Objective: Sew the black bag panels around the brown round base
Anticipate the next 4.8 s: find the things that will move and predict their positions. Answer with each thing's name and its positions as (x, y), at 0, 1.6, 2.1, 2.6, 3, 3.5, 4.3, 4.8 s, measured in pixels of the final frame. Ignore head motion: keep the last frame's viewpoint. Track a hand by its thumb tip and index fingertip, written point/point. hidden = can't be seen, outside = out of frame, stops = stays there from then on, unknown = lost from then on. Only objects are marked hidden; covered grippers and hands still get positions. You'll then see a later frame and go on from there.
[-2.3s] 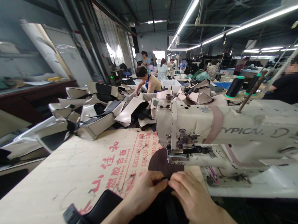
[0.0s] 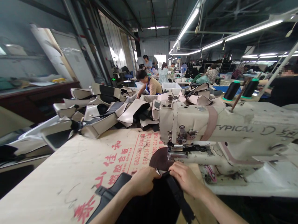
black and beige bag: (149, 204) (147, 166) (135, 167) (127, 171) (130, 167) (140, 158) (130, 160) (130, 162)
right hand: (171, 171)/(169, 176) (168, 155)/(163, 156) (169, 156)/(164, 158) (170, 157)/(165, 157) (169, 156)/(164, 156) (169, 155)/(163, 159) (168, 152)/(164, 155) (169, 152)/(166, 158)

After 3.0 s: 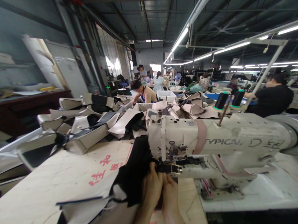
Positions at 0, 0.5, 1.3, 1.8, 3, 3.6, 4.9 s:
black and beige bag: (119, 190) (131, 178) (120, 182) (119, 183) (117, 185) (116, 186) (117, 177)
left hand: (156, 172)/(157, 167) (158, 166)/(157, 171) (156, 163)/(158, 165) (156, 162)/(159, 166) (157, 161)/(159, 163) (156, 162)/(159, 165) (156, 157)/(159, 156)

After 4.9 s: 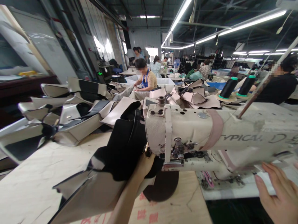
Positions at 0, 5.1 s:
left hand: (155, 151)/(157, 149) (146, 190)/(146, 174)

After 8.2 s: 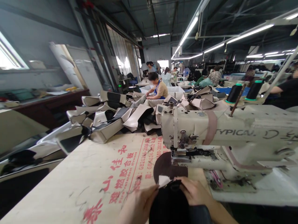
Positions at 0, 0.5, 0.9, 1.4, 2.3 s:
black and beige bag: (170, 204) (170, 203) (172, 200) (175, 204) (168, 218)
left hand: (159, 198)/(165, 195) (158, 192)/(176, 187) (167, 199)/(173, 189) (175, 187)/(173, 199) (176, 187)/(167, 195)
right hand: (183, 187)/(174, 182) (181, 190)/(173, 189) (183, 195)/(175, 193) (181, 198)/(179, 200) (181, 194)/(175, 193)

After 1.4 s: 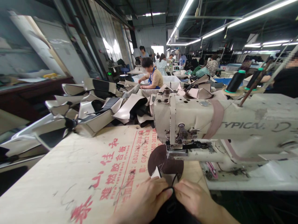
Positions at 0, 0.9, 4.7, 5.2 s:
black and beige bag: (170, 205) outside (137, 179) (134, 181)
left hand: (170, 189)/(168, 201) (171, 187)/(161, 196) (163, 147)/(160, 149) (162, 147)/(159, 150)
right hand: (177, 197)/(175, 199) (177, 193)/(170, 192) (167, 154)/(162, 155) unknown

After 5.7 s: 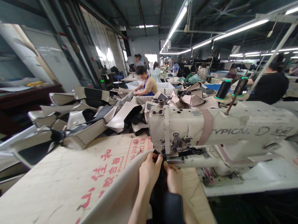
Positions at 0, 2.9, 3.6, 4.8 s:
black and beige bag: (130, 199) (102, 204) stops
small metal thread snips: hidden (205, 168) (210, 188) (181, 191)
left hand: (160, 156)/(158, 160) (182, 196)/(182, 195) (176, 199)/(178, 198) (168, 193)/(170, 194)
right hand: (165, 161)/(161, 166) (208, 173)/(207, 167) (218, 198)/(212, 198) (171, 189)/(172, 194)

